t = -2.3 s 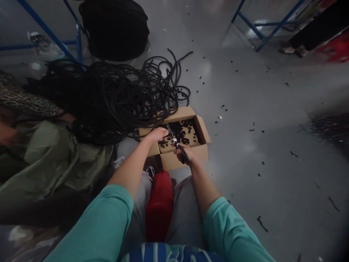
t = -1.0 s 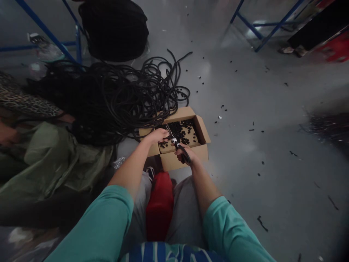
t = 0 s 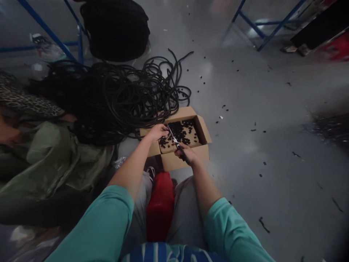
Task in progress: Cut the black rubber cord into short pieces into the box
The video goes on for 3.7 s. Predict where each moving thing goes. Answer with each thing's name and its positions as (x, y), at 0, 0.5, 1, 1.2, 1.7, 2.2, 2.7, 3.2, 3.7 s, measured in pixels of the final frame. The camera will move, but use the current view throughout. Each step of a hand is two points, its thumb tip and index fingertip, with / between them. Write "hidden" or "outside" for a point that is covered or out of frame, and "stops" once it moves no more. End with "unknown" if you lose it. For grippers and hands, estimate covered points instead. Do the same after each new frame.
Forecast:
black and white scissors: (178, 145) (178, 144) (178, 145) (178, 146) (178, 145) (180, 142) (188, 140) (185, 146) (241, 187)
black rubber cord: (167, 131) (169, 132) (168, 133) (168, 133) (168, 133) (168, 133) (180, 142) (175, 147) (177, 159)
left hand: (169, 133)/(168, 131) (170, 136)/(169, 132) (169, 134)/(170, 134) (169, 135)/(170, 135) (169, 133)/(168, 137) (169, 132)/(170, 133) (181, 151)/(183, 134) (175, 158)/(178, 141) (143, 137)/(141, 137)
right hand: (177, 154)/(173, 144) (177, 151)/(174, 145) (176, 153)/(173, 146) (176, 153)/(173, 146) (175, 151)/(173, 145) (176, 149)/(176, 143) (180, 140)/(183, 138) (176, 149)/(181, 144) (226, 186)/(224, 170)

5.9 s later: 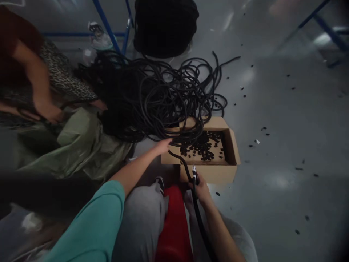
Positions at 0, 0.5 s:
black and white scissors: (195, 178) (184, 172)
black rubber cord: (189, 178) (181, 165)
left hand: (168, 148)/(173, 143) (166, 126)/(166, 126)
right hand: (190, 183)/(192, 170) (183, 182)/(181, 169)

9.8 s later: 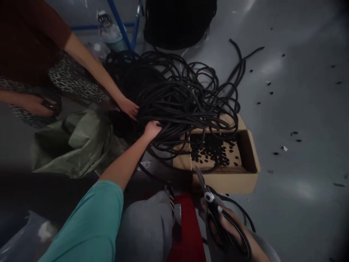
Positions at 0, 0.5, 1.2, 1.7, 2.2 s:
black and white scissors: (214, 207) (161, 196) (143, 181) (145, 197) (128, 200)
black rubber cord: (151, 142) (110, 157) (100, 180) (122, 186) (100, 194)
right hand: (217, 217)/(202, 211) (164, 217)/(151, 198) (139, 201)/(134, 184) (143, 219)/(136, 200) (131, 222)/(119, 205)

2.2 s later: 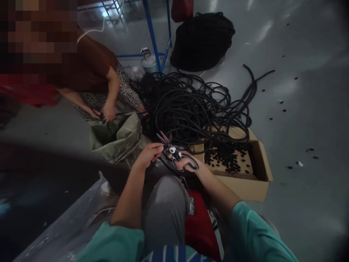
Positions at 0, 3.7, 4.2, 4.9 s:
black and white scissors: (177, 154) (260, 179) (246, 174) (250, 174)
black rubber cord: (163, 149) (232, 157) (236, 157) (240, 156)
left hand: (165, 148)/(167, 148) (237, 160)/(237, 159) unknown
right hand: (179, 163)/(171, 157) (255, 187)/(251, 173) (248, 187)/(237, 168) (253, 187)/(241, 165)

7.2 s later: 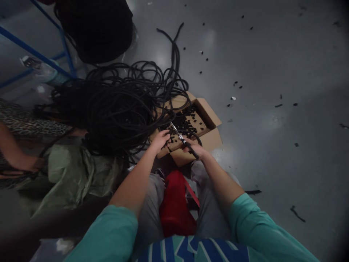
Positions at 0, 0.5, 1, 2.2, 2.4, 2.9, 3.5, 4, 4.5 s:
black and white scissors: (184, 141) (182, 144) (182, 143) (182, 144) (182, 144) (182, 144) (184, 144) (183, 143) (190, 136)
left hand: (171, 135)/(172, 132) (172, 134)/(171, 137) (171, 135)/(171, 136) (173, 138)/(171, 138) stops
right hand: (185, 150)/(179, 141) (184, 154)/(176, 146) (184, 153)/(176, 146) (183, 153)/(177, 146) (182, 152)/(176, 144) (183, 152)/(178, 146) (186, 153)/(179, 145) (185, 153)/(180, 147) (187, 143)/(186, 138)

